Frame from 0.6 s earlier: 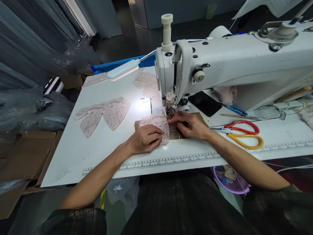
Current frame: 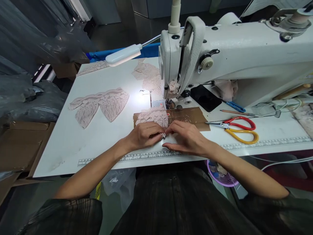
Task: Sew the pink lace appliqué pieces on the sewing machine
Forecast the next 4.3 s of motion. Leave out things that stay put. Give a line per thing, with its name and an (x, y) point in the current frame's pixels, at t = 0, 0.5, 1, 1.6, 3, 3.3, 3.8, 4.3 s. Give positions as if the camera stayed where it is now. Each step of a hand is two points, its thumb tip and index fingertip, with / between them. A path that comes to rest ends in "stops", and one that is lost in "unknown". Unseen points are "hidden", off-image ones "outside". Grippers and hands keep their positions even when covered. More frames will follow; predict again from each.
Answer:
left hand: (163, 135)/(166, 135) (163, 131)/(164, 133) (159, 136)/(162, 137) (159, 136)/(162, 138) (161, 139)/(165, 138) (163, 124)/(165, 119) (164, 118)/(165, 111) (164, 118)/(166, 109)
right hand: (165, 142)/(167, 136) (165, 136)/(166, 138) (174, 119)/(166, 116) (174, 122)/(165, 119) (175, 126)/(164, 124) (175, 126)/(164, 124) (175, 124)/(164, 123) (174, 122)/(165, 121)

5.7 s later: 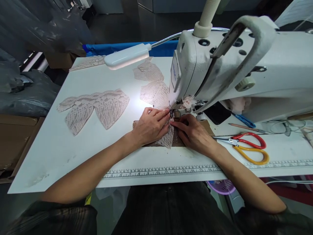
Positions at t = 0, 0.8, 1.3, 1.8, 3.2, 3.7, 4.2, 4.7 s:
pink lace appliqué piece: (162, 130) (163, 128) (162, 128) (163, 122) (162, 121) (160, 118) (158, 114) (161, 113)
left hand: (169, 125)/(172, 118) (167, 122)/(169, 115) (166, 122)/(169, 114) (167, 141)/(163, 140) (169, 138)/(171, 139) (168, 138)/(168, 140) (169, 135)/(169, 134) (171, 132)/(170, 133)
right hand: (179, 131)/(169, 125) (185, 127)/(174, 121) (183, 129)/(172, 122) (186, 125)/(177, 125) (182, 129)/(172, 124) (180, 132)/(171, 127) (179, 128)/(171, 120) (189, 122)/(183, 120)

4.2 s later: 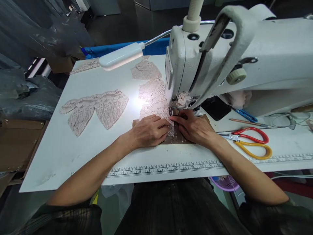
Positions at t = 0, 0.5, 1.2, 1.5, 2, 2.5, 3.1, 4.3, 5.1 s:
pink lace appliqué piece: (157, 112) (160, 111) (162, 111) (161, 111) (159, 111) (157, 105) (156, 103) (157, 102) (156, 99)
left hand: (168, 132)/(169, 132) (170, 130)/(169, 130) (170, 129)/(171, 131) (171, 130)/(171, 133) (171, 137)/(171, 134) (170, 133)/(169, 130) (168, 130)/(171, 125) (168, 131)/(171, 125) (168, 131)/(171, 118)
right hand: (178, 125)/(171, 118) (188, 119)/(182, 117) (183, 124)/(174, 119) (182, 127)/(171, 123) (181, 129)/(171, 126) (180, 128)/(170, 121) (181, 126)/(171, 119) (179, 128)/(171, 122) (180, 126)/(172, 119)

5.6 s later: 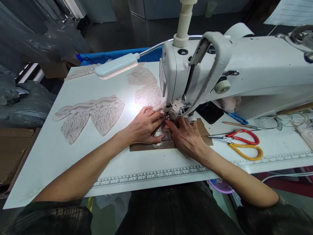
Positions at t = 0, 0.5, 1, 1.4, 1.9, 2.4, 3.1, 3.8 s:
right hand: (176, 131)/(167, 121) (176, 129)/(170, 122) (183, 124)/(179, 125) (185, 122)/(183, 127) (185, 123)/(181, 126) (182, 123)/(177, 121) (180, 113)/(182, 122) (179, 125)/(179, 118)

